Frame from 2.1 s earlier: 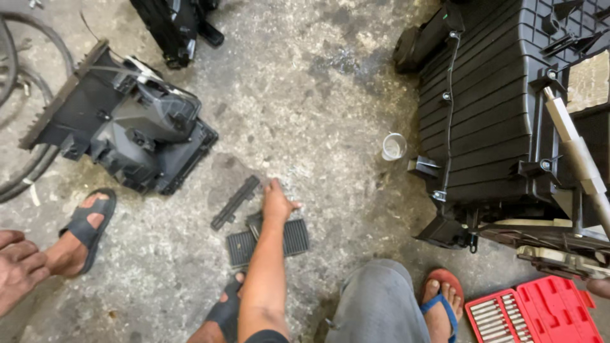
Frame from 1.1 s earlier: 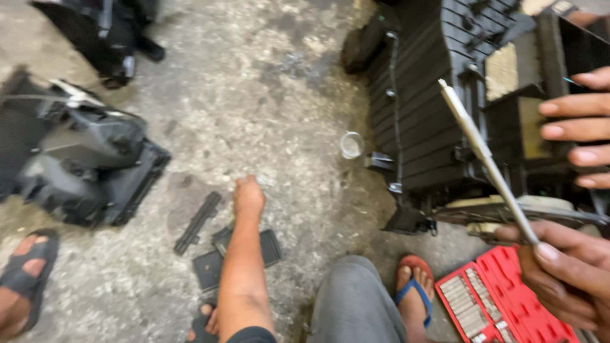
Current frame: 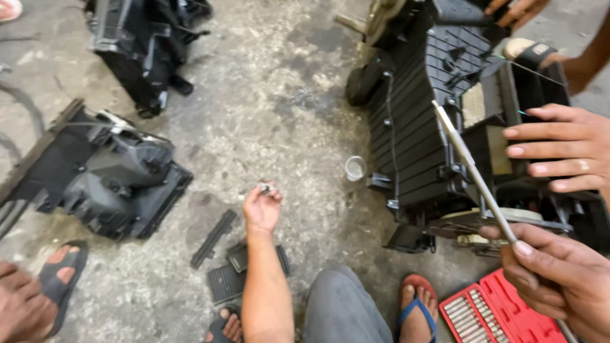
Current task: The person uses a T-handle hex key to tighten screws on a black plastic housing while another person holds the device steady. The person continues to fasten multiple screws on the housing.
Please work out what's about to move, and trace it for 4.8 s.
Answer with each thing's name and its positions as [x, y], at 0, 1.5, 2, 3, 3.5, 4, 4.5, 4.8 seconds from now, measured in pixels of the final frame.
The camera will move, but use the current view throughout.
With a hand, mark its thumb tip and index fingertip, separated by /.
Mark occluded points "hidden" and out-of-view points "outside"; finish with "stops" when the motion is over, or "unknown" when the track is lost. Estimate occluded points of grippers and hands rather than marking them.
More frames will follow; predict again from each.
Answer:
metal T-handle hex key: [494, 208] [463, 191] [512, 205] [499, 204] [419, 214] [427, 206] [456, 216] [477, 226]
small silver screw: [265, 189] hidden hidden [299, 224] [316, 187] [333, 171] [372, 172] [397, 175]
small silver screw: hidden hidden hidden hidden [300, 186] [320, 175] hidden hidden
left hand: [258, 187]/[265, 184] [401, 233]/[398, 243] [376, 224]/[375, 229] [275, 190]/[277, 191] [289, 162]/[292, 159] [314, 153]/[315, 145] [339, 151]/[347, 151] [361, 154]/[367, 163]
right hand: [524, 246]/[491, 236] [471, 228]/[435, 204] [521, 235]/[484, 209] [513, 233]/[492, 210] [431, 230]/[419, 213] [435, 219]/[428, 200] [463, 231]/[458, 212] [482, 241]/[478, 224]

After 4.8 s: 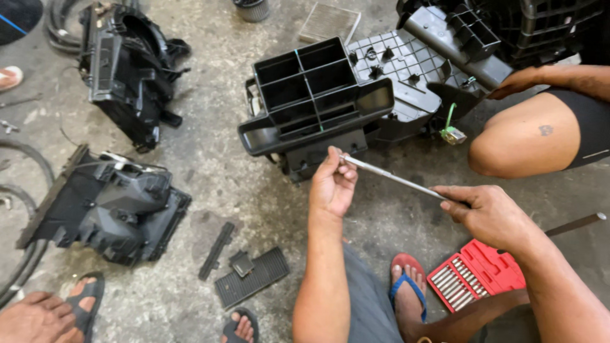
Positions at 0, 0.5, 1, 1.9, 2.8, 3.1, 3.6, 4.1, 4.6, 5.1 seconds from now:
metal T-handle hex key: [435, 193] [458, 207] [446, 178] [431, 160] [422, 124] [399, 76] [384, 63] [400, 55] [381, 77] [385, 67]
small silver screw: [340, 155] [373, 168] [368, 147] [369, 145] [359, 143] hidden hidden hidden hidden hidden
left hand: [329, 150]/[336, 156] [366, 164]/[370, 164] [365, 149]/[368, 151] [369, 149]/[372, 149] [360, 155]/[352, 150] [362, 140]/[353, 132] [368, 136]/[362, 131] [370, 131]/[363, 126] [378, 129]/[367, 126] [391, 92]/[374, 89]
right hand: [440, 205]/[437, 192] [462, 215]/[458, 210] [461, 197]/[445, 164] [427, 163]/[431, 157] [391, 146]/[406, 140] [368, 123]/[375, 110] [367, 117]/[371, 104] [375, 116]/[390, 107] [427, 37]/[427, 28] [430, 66]/[439, 57]

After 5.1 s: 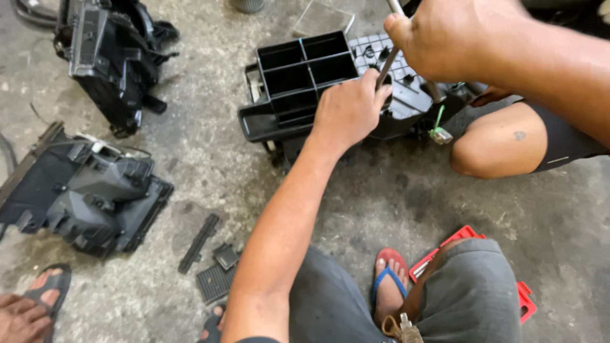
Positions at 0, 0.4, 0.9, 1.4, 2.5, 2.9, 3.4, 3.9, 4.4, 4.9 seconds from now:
metal T-handle hex key: [387, 67] [400, 78] [389, 80] [380, 84] [398, 79] [397, 92] [386, 82] [386, 90] [383, 86] [381, 85]
left hand: [390, 90]/[374, 87] [396, 100]/[381, 93] [386, 107]/[373, 96] [380, 109]/[369, 100] [399, 98]/[384, 92] [397, 104]/[385, 93] [384, 97]/[375, 93] [375, 113]/[365, 98] [381, 108]/[368, 100] [376, 116]/[363, 110]
right hand: [429, 68]/[437, 61] [417, 45]/[433, 31] [426, 29]/[436, 13] [390, 63]/[368, 30] [398, 62]/[430, 71] [403, 87]/[386, 62] [390, 50]/[424, 64] [411, 76]/[411, 45] [386, 56]/[391, 55] [409, 75]/[420, 53]

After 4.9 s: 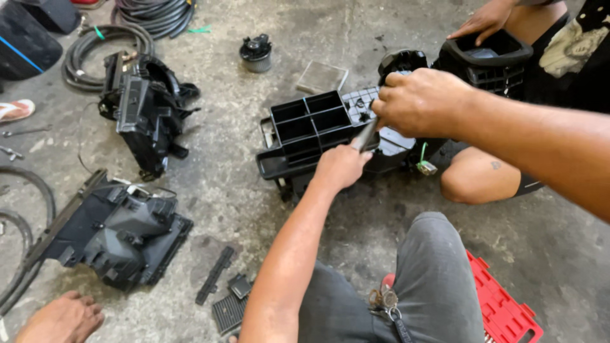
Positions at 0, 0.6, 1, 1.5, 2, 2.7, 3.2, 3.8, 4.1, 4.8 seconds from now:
metal T-handle hex key: [369, 132] [406, 138] [439, 236] [434, 251] [430, 246] [428, 244] [420, 242] [385, 237] [372, 229] [365, 216]
small silver screw: hidden hidden [318, 217] [326, 217] [333, 204] [333, 201] [329, 204] [326, 196] [323, 192] [322, 190]
left hand: [368, 155]/[357, 151] [369, 181]/[365, 175] [310, 207]/[314, 201] [321, 206]/[326, 203] [327, 201]/[328, 199] [326, 198]/[330, 204] [324, 200]/[326, 206] [323, 196]/[326, 199] [320, 195]/[325, 195] [320, 194]/[322, 193]
right hand: [388, 126]/[394, 110] [441, 126]/[439, 115] [510, 254]/[494, 258] [500, 268]/[481, 269] [497, 263]/[478, 265] [493, 263]/[474, 263] [482, 257]/[466, 259] [431, 269]/[429, 260] [407, 263]/[406, 249] [405, 251]/[398, 230]

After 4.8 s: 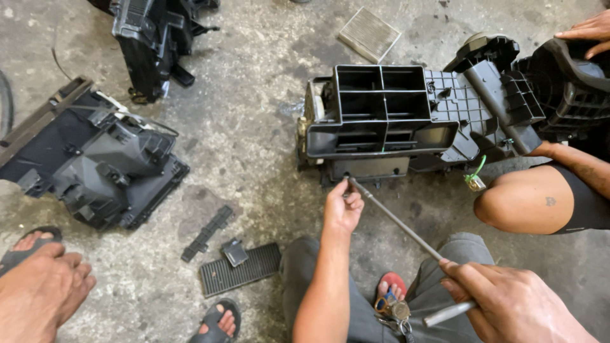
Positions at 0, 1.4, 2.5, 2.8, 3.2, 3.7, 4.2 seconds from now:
metal T-handle hex key: [414, 236] [411, 192] [398, 182] [394, 181] [381, 171] [372, 137] [388, 122]
left hand: [344, 180]/[347, 181] [350, 187]/[342, 182] [346, 178]/[342, 174] [343, 179]/[340, 173] [353, 174]/[346, 161] [384, 143]/[378, 132] [381, 139]/[370, 136]
right hand: [456, 294]/[450, 266] [456, 224]/[440, 207] [430, 178]/[423, 171] [426, 170]/[418, 159] [416, 166]/[413, 149] [404, 139]/[384, 125] [429, 117]/[392, 94]

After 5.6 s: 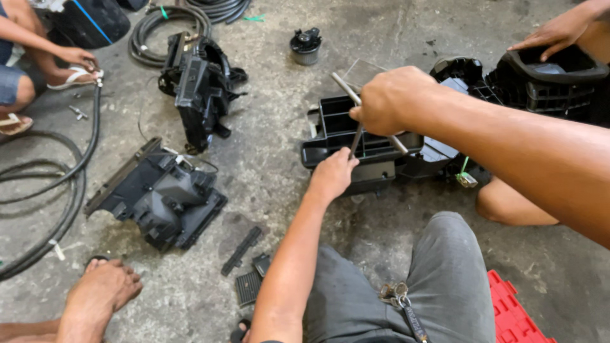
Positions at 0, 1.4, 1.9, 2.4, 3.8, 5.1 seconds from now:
metal T-handle hex key: [357, 138] [366, 133] [370, 136] [364, 134] [360, 138] [365, 138]
left hand: [356, 160]/[348, 160] [371, 142]/[361, 143] [374, 145]/[364, 142] [368, 146]/[358, 145] [362, 152]/[354, 149] [365, 150]/[358, 146]
right hand: [361, 117]/[381, 113] [367, 124]/[346, 103] [367, 127]/[376, 117] [351, 114]/[362, 103] [350, 117]/[347, 91] [379, 127]/[377, 118]

